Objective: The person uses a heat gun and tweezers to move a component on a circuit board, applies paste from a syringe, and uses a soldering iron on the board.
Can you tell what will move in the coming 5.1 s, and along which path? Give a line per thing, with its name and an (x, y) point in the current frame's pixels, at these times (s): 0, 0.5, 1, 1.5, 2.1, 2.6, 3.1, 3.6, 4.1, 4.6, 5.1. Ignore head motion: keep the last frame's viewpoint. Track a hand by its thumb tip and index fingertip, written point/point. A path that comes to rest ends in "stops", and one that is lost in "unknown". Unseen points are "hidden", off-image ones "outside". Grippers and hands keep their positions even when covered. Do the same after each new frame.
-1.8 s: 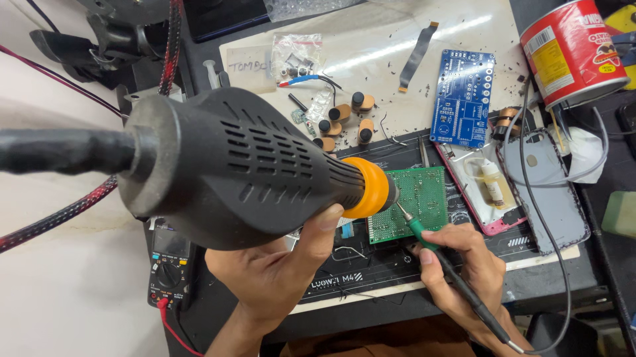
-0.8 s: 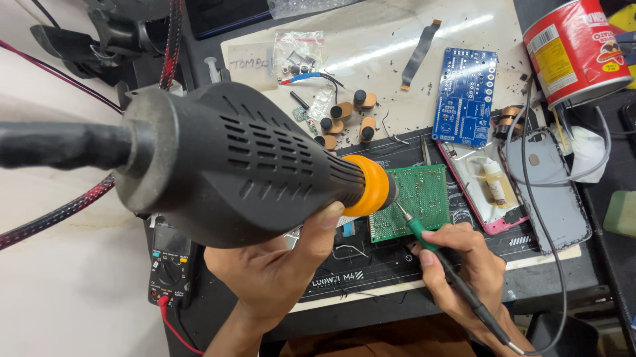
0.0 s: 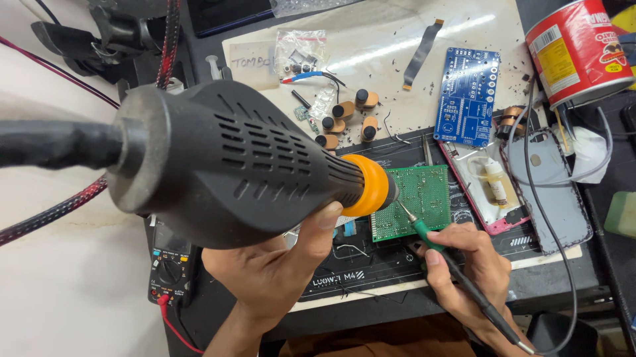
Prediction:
black heat gun with orange collar: (237, 165) (238, 166) (237, 167) (207, 169) (209, 169) (214, 165) (217, 165) (219, 164) (220, 165) (224, 167) (226, 169)
left hand: (330, 207)/(312, 193) (328, 209)/(312, 191) (328, 208)/(310, 193) (316, 212)/(292, 199) (317, 211)/(293, 198) (318, 210)/(294, 197) (317, 211)/(291, 196) (319, 210)/(293, 194) (319, 209)/(298, 196) stops
right hand: (431, 248)/(440, 233) (432, 247)/(441, 232) (425, 252)/(432, 236) (418, 251)/(424, 233) (418, 250)/(424, 232) (423, 250)/(429, 232) stops

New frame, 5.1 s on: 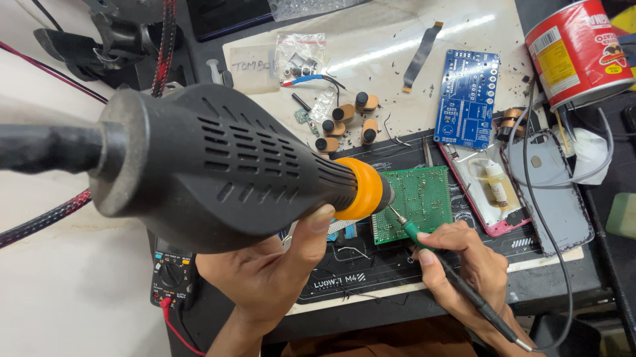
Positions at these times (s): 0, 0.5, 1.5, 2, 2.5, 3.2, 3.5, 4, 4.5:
black heat gun with orange collar: (226, 169) (229, 165) (231, 164) (295, 185) (295, 202) (235, 172) (246, 156) (278, 161) (252, 167)
soldering iron with green grip: (450, 276) (451, 276) (519, 259) (463, 230) (500, 225) (470, 297) (472, 296) (473, 299) (461, 296)
left hand: (322, 209)/(303, 195) (322, 210)/(301, 194) (324, 208)/(302, 188) (364, 235)/(320, 187) (364, 248)/(323, 211) (336, 222)/(309, 199) (339, 206)/(312, 182) (360, 225)/(328, 197) (345, 225)/(310, 199)
right hand: (425, 251)/(430, 235) (426, 252)/(429, 235) (485, 228)/(475, 211) (369, 237)/(371, 137) (428, 244)/(437, 163) (436, 279)/(450, 269) (439, 279)/(453, 267) (435, 278)/(449, 267) (426, 275)/(438, 262)

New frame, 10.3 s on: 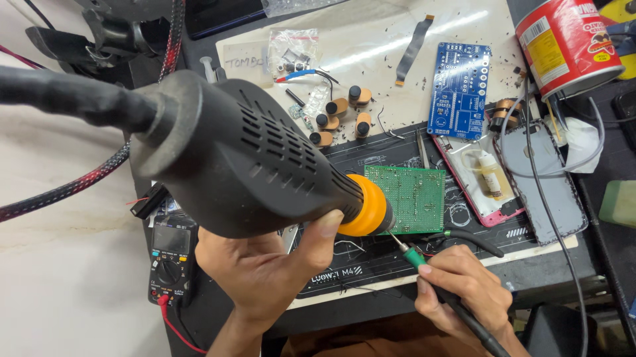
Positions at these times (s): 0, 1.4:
black heat gun with orange collar: (253, 161) (240, 159)

